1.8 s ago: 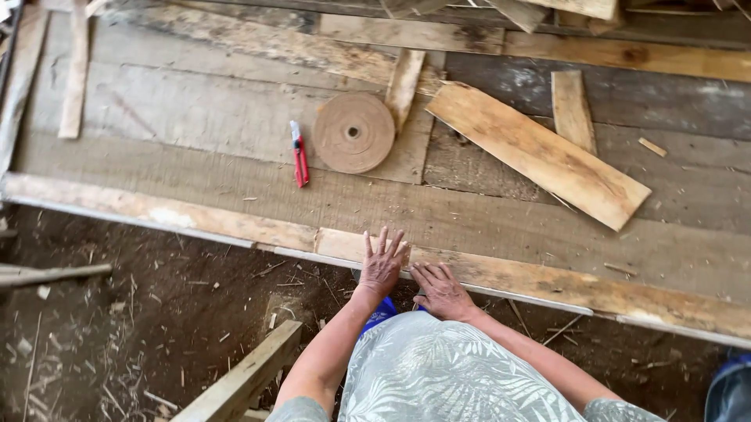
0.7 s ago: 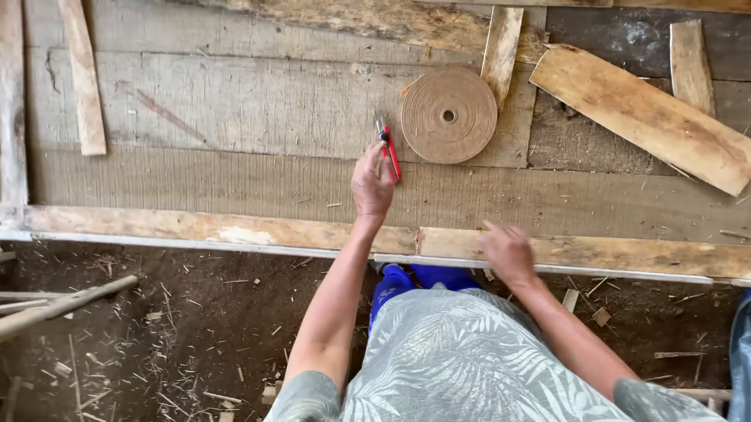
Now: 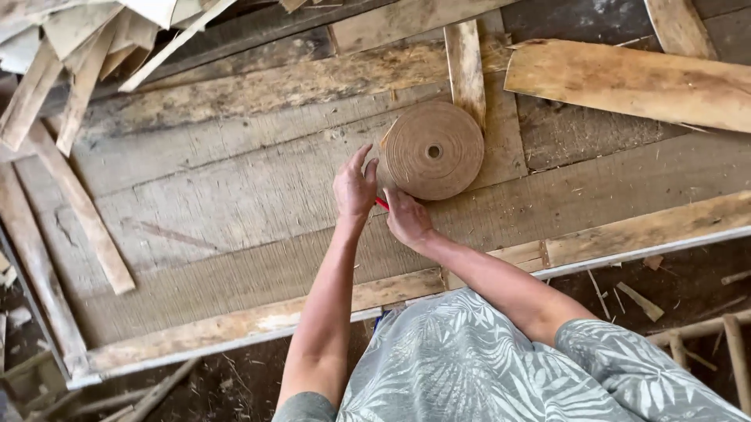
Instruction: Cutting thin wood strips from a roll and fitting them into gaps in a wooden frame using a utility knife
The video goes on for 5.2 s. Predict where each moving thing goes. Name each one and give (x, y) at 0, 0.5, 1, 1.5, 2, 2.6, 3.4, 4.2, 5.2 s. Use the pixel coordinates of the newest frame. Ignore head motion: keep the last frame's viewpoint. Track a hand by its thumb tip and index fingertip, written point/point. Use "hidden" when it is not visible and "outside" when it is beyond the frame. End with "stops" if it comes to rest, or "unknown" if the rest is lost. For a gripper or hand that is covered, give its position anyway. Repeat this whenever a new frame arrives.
red utility knife: (381, 203) (408, 203) (468, 187) (411, 199) (427, 201) (412, 192) (400, 185) (411, 195) (420, 201)
left hand: (375, 162)/(370, 146) (383, 142)/(386, 133) (377, 139)/(377, 142) (365, 187)/(365, 191) (345, 179)/(348, 174) (380, 182)/(372, 175) (374, 181)/(376, 175) (383, 187)/(371, 175) (374, 203)/(374, 203)
right hand: (390, 212)/(385, 190) (421, 209)/(421, 190) (466, 190)/(474, 182) (415, 206)/(420, 192) (418, 203)/(427, 192) (407, 195)/(404, 180) (409, 195)/(397, 174) (412, 206)/(405, 185) (428, 215)/(418, 197)

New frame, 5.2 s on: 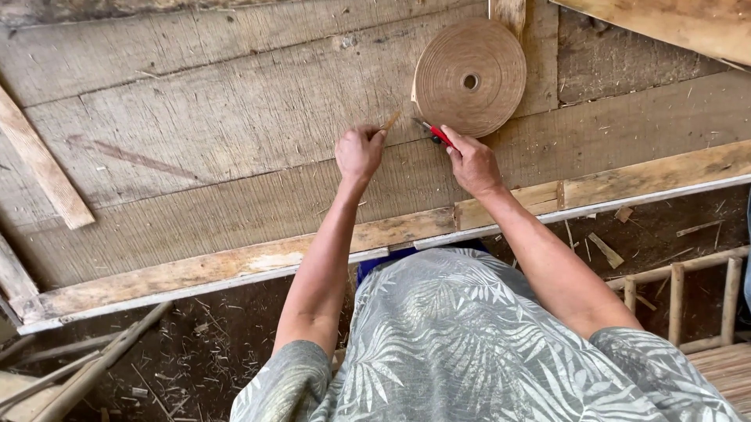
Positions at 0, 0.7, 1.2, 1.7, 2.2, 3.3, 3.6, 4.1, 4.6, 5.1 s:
red utility knife: (438, 134) (434, 152) stops
short perforated tape strip: (388, 123) (366, 197) (199, 272) (93, 271) outside outside outside outside outside hidden
left hand: (386, 133)/(385, 134) (361, 205)/(363, 206) (196, 269)/(201, 275) (70, 289)/(128, 282) outside outside outside outside outside outside
right hand: (450, 149)/(441, 127) (372, 197)/(360, 188) (200, 264)/(197, 263) (109, 265)/(108, 260) outside outside outside outside outside outside

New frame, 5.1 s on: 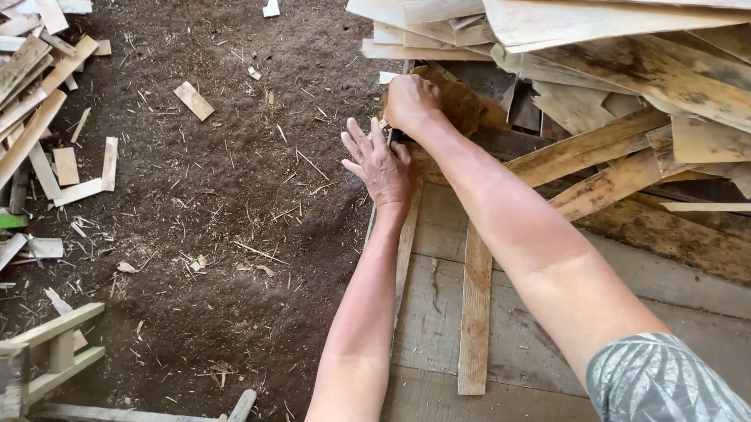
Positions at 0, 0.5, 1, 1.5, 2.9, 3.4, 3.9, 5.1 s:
short perforated tape strip: hidden hidden hidden (460, 166) outside outside outside outside
left hand: (393, 151)/(371, 118) (401, 149)/(384, 117) (393, 152)/(380, 125) (395, 149)/(365, 113) outside unknown
right hand: (392, 110)/(393, 105) (403, 99)/(396, 105) (395, 105)/(394, 102) (484, 168)/(478, 179) outside outside outside outside

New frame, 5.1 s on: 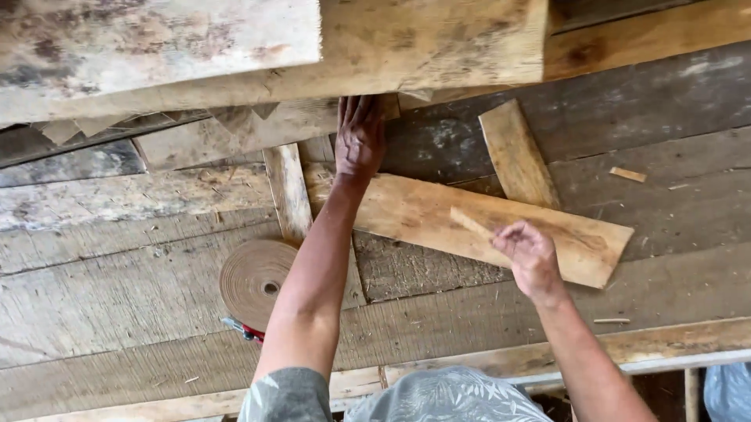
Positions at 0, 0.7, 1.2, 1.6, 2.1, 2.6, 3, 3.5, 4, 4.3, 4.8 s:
short perforated tape strip: (472, 223) (400, 126) (404, 102) (404, 109) (417, 122) (388, 107) (398, 111) (388, 111) (388, 102) (392, 104) hidden
left hand: (383, 118)/(383, 97) (379, 115)/(374, 98) (378, 114)/(370, 90) (376, 114)/(369, 90) (363, 115)/(365, 106) (365, 110)/(366, 101) (366, 113)/(364, 98) (359, 103)/(364, 101) (361, 104)/(363, 103) (372, 101)/(366, 103) (372, 116)/(363, 111)
right hand: (492, 243)/(500, 238) (415, 138)/(420, 136) (418, 122)/(422, 119) (427, 118)/(430, 115) (443, 121)/(446, 114) (413, 109)/(414, 104) (419, 112)/(424, 109) (412, 108)/(413, 102) (409, 94)/(430, 96) (409, 97)/(421, 94) (407, 105)/(410, 103)

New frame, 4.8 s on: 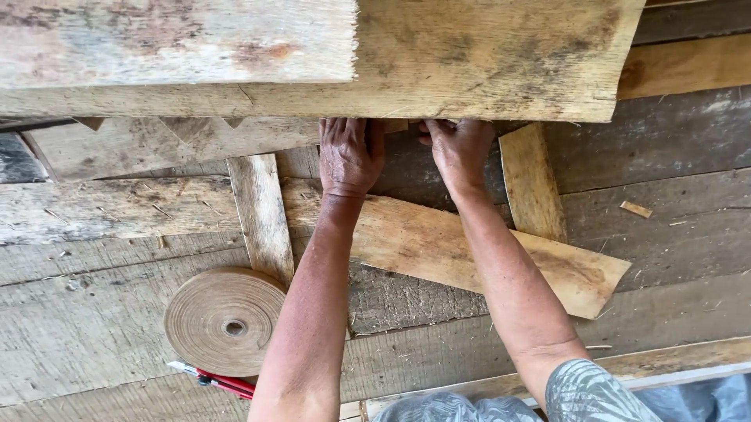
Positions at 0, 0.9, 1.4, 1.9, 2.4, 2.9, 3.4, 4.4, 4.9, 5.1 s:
left hand: (377, 124)/(365, 116) (358, 128)/(354, 131) (356, 134)/(349, 131) (364, 120)/(355, 124) (367, 120)/(355, 124) (366, 120)/(356, 125) (371, 117)/(358, 123) (394, 122)/(376, 114) (387, 135)/(393, 111) (418, 142)/(398, 107)
right hand: (424, 117)/(429, 115) (427, 122)/(435, 118) (418, 116)/(425, 116) (420, 115)/(426, 112) (422, 112)/(428, 106) (438, 123)/(445, 106) (389, 162)/(390, 129) (423, 146)/(430, 109) (441, 136)/(439, 100) (446, 135)/(437, 100)

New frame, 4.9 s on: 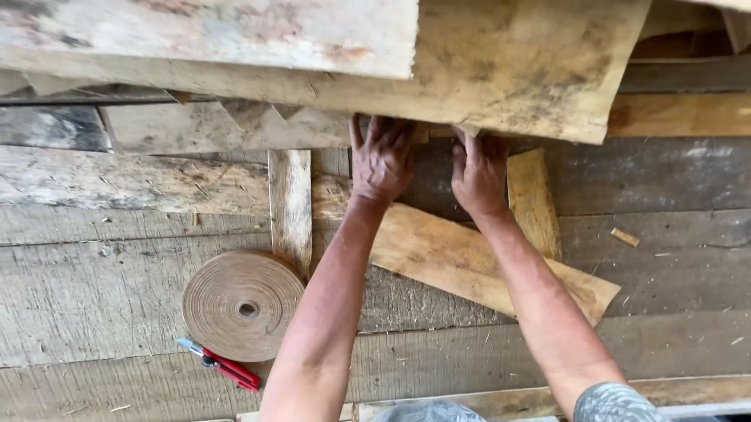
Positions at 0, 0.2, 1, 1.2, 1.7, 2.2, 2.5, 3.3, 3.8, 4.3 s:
red utility knife: (222, 365) (222, 365) (222, 365) (222, 365) (222, 365) (222, 365) (222, 365) (216, 361) (230, 360) (254, 367)
left hand: (408, 141)/(415, 120) (434, 149)/(419, 117) (397, 285)/(393, 256) (391, 394)/(391, 376) outside/(361, 420) outside outside (170, 356)/(139, 343) (193, 319)/(172, 291) (177, 319)/(167, 291)
right hand: (454, 147)/(456, 115) (458, 146)/(454, 113) (496, 236)/(510, 206) (479, 328)/(485, 308) outside/(427, 404) outside/(402, 416) outside/(372, 421) (225, 398)/(218, 377) (230, 383)/(230, 368) (235, 384)/(244, 370)

